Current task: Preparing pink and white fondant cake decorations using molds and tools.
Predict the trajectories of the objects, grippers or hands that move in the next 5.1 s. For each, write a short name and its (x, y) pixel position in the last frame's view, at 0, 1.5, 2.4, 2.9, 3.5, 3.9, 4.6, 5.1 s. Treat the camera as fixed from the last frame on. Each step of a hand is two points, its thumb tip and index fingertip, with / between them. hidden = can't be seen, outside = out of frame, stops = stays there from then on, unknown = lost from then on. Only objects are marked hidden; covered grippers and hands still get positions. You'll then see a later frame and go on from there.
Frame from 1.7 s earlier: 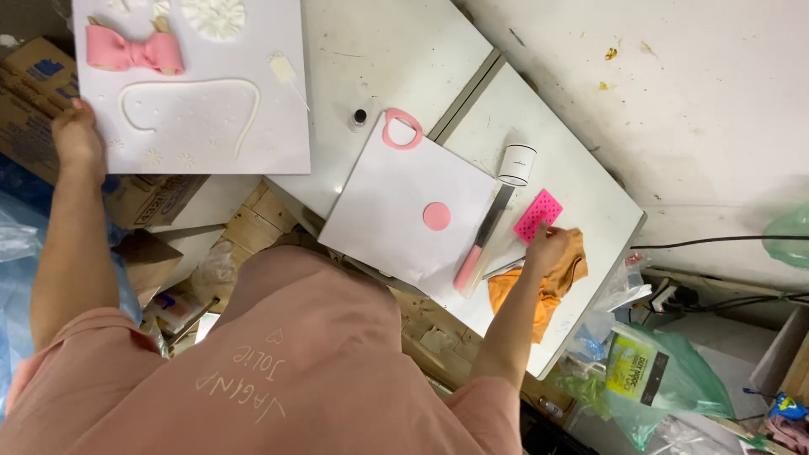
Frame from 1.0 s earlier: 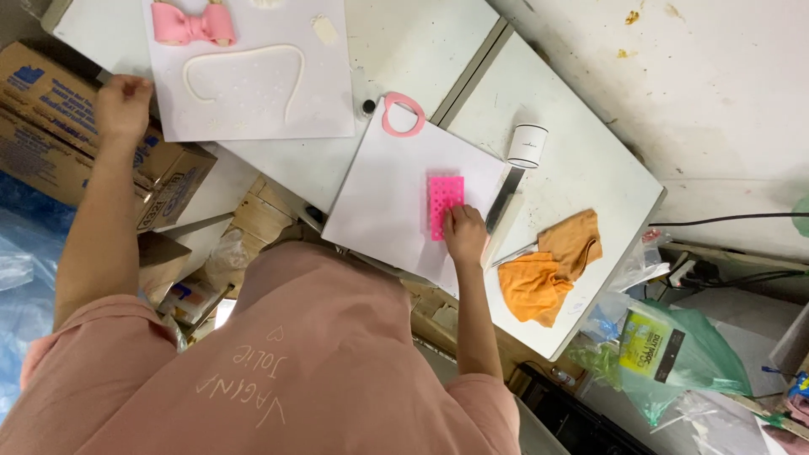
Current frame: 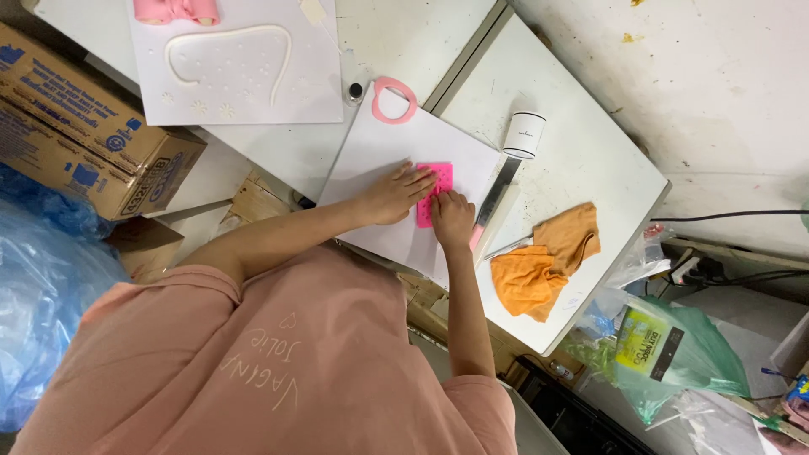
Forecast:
hot pink embossing mold: (434, 193) (428, 204) (438, 185) (526, 208) (500, 203) stops
pink fondant disc: (427, 194) (427, 194) (427, 194) (427, 194) (424, 196) (412, 188) (253, 95) outside
left hand: (405, 206)/(431, 186) (441, 198)/(440, 193) (399, 174)/(400, 163) (398, 177)/(410, 171) (422, 194)/(421, 179) (400, 192)/(399, 182) (226, 88)/(230, 82) outside
right hand: (434, 199)/(438, 203) (435, 211)/(451, 202) (438, 189)/(445, 194) (532, 204)/(525, 214) (479, 223)/(482, 223) (427, 193)/(430, 181) (258, 98)/(262, 81) outside

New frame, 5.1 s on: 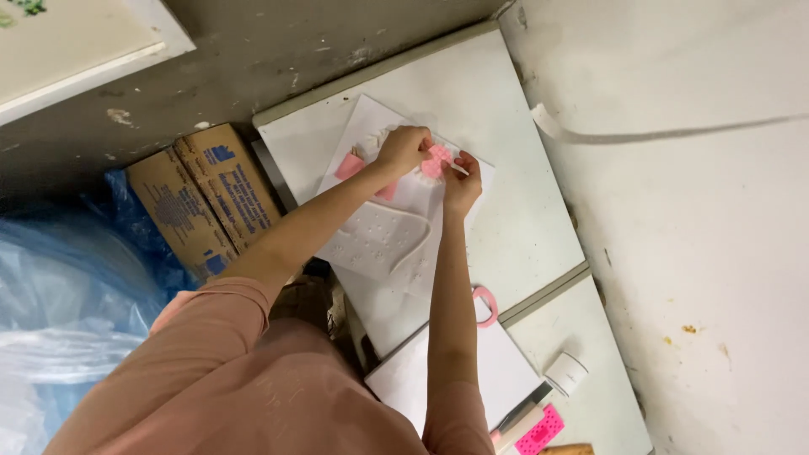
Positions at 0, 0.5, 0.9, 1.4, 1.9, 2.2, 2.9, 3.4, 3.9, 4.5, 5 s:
pink fondant disc: (435, 161) (438, 160) (441, 148) (455, 147) (591, 335) outside (492, 357) (507, 366) stops
white board with fondant decorations: (398, 202) (398, 202) (406, 187) (412, 188) (515, 361) outside (449, 381) (465, 390) stops
left hand: (431, 156)/(427, 147) (432, 152)/(428, 143) (340, 149)/(328, 150) (355, 156)/(349, 155) (468, 328)/(465, 285) (479, 435)/(482, 390) (409, 347)/(401, 315) (482, 374)/(498, 360) (491, 369)/(504, 359) (512, 338)/(508, 334) (488, 373)/(505, 348)
right hand: (445, 162)/(460, 154) (447, 161)/(470, 145) (487, 201)/(496, 208) (495, 214)/(493, 218) (611, 443)/(604, 439) outside (504, 431)/(510, 439) (494, 388)/(523, 378) (497, 383)/(519, 374) (507, 395)/(525, 386) (489, 399)/(512, 388)

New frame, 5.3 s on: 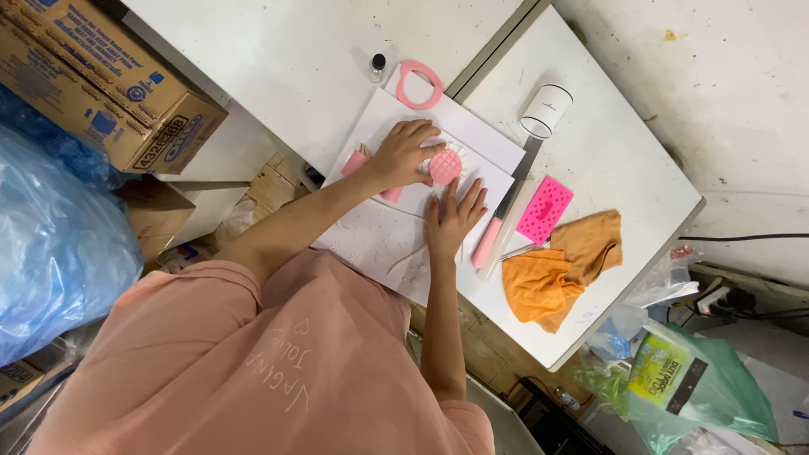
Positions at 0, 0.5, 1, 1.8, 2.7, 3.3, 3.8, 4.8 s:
left hand: (431, 185)/(444, 147) (436, 182)/(448, 150) (451, 229)/(458, 169) (457, 195)/(462, 142) (427, 168)/(447, 153) (439, 186)/(459, 173) (395, 167)/(402, 141) (446, 145)/(444, 141)
right hand: (437, 200)/(454, 178) (447, 212)/(465, 194) (456, 235)/(472, 218) (466, 242)/(477, 228) (439, 184)/(457, 165) (460, 206)/(466, 187) (437, 217)/(447, 190) (457, 158)/(468, 157)

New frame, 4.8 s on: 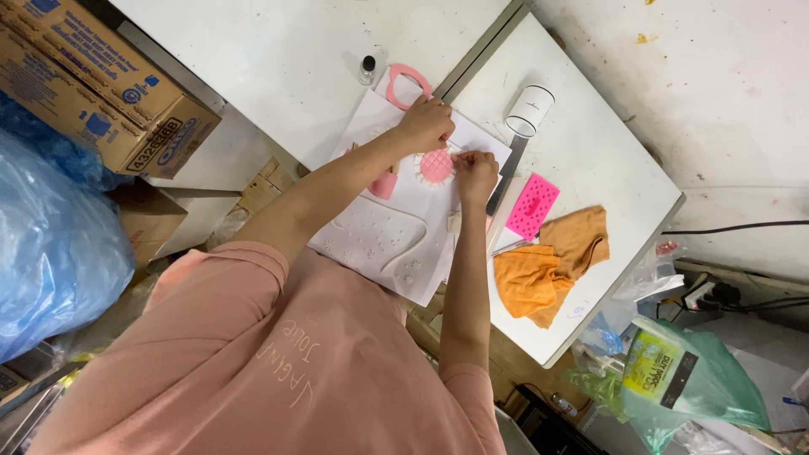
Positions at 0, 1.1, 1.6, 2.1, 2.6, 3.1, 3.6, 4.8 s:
left hand: (441, 146)/(438, 141) (449, 147)/(446, 137) (437, 186)/(458, 171) (431, 188)/(453, 174) (401, 150)/(419, 140) (407, 163)/(427, 150) (407, 165)/(426, 149) (435, 216)/(447, 162)
right hand: (452, 158)/(462, 157) (481, 201)/(480, 200) (475, 218)/(476, 218) (471, 219)/(472, 219) (475, 225)/(478, 216) (437, 199)/(445, 175) (431, 197)/(442, 172) (475, 259)/(481, 246)

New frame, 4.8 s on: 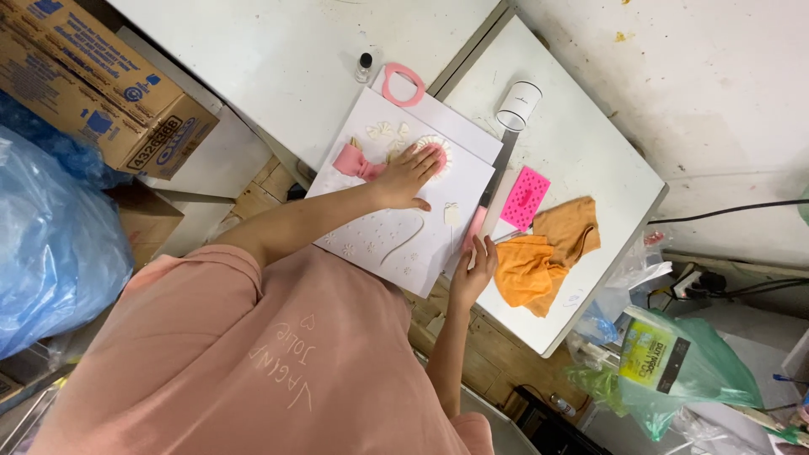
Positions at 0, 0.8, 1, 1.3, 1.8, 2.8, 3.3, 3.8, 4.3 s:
pink fondant disc: (432, 158) (414, 136) (408, 130) (299, 113) (284, 85) (334, 153) (367, 197) (359, 195) (358, 190)
small clear glass bottle: (363, 71) (363, 71) (363, 71) (363, 71) (354, 88) (420, 191) (356, 185) (347, 188) (348, 187)
black bottle cap with brush: (365, 59) (365, 59) (365, 59) (365, 59) (366, 80) (482, 189) (467, 163) (434, 167) (437, 171)
left hand: (429, 210)/(439, 157) (436, 160)/(433, 152) (395, 110)/(408, 121) (302, 112)/(306, 106) (288, 87)/(294, 69) (409, 208)/(413, 190) (362, 207)/(366, 203) (353, 207)/(361, 201) (353, 204)/(361, 195)
right hand: (470, 250)/(475, 238) (477, 252)/(479, 240) (474, 234)/(476, 223) (413, 167)/(420, 151) (340, 70)/(353, 70) (467, 192)/(473, 175) (457, 164)/(464, 156) (426, 164)/(435, 158) (429, 167)/(437, 163)

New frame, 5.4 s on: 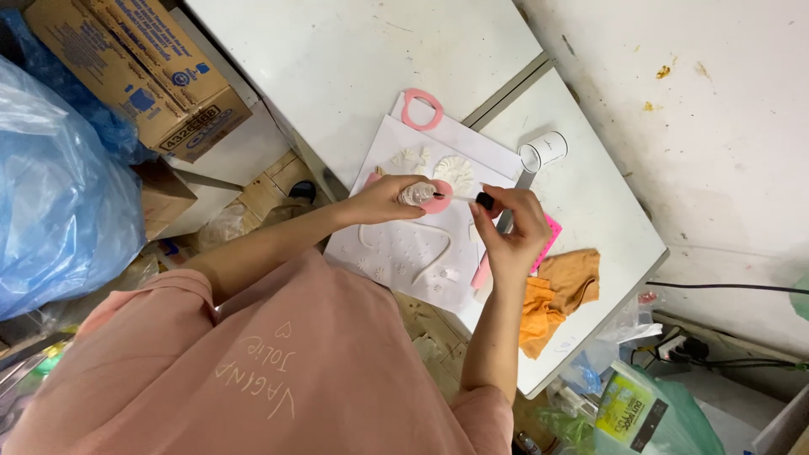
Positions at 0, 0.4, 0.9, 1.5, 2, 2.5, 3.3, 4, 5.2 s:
pink fondant disc: (436, 196) (443, 203) (418, 193) (408, 190) (419, 181) (443, 187) (434, 187) (414, 181) (413, 179)
small clear glass bottle: (416, 195) (426, 203) (402, 190) (389, 186) (393, 177) (420, 190) (415, 191) (393, 182) (391, 181)
black bottle cap with brush: (484, 200) (455, 202) (507, 185) (474, 204) (489, 193) (471, 184) (519, 185) (483, 189) (487, 176)
left hand: (423, 213)/(439, 189) (428, 220)/(445, 194) (405, 211)/(423, 194) (396, 208)/(411, 191) (403, 201)/(418, 185) (424, 211)/(441, 186) (418, 216)/(437, 195) (403, 205)/(416, 183) (399, 204)/(416, 183)
right hand: (475, 204)/(490, 189) (443, 211)/(449, 189) (500, 186)/(511, 181) (471, 205)/(479, 199) (478, 199)/(486, 193) (465, 190)/(476, 169) (507, 191)/(521, 174) (477, 193)/(485, 179) (480, 180)/(486, 170)

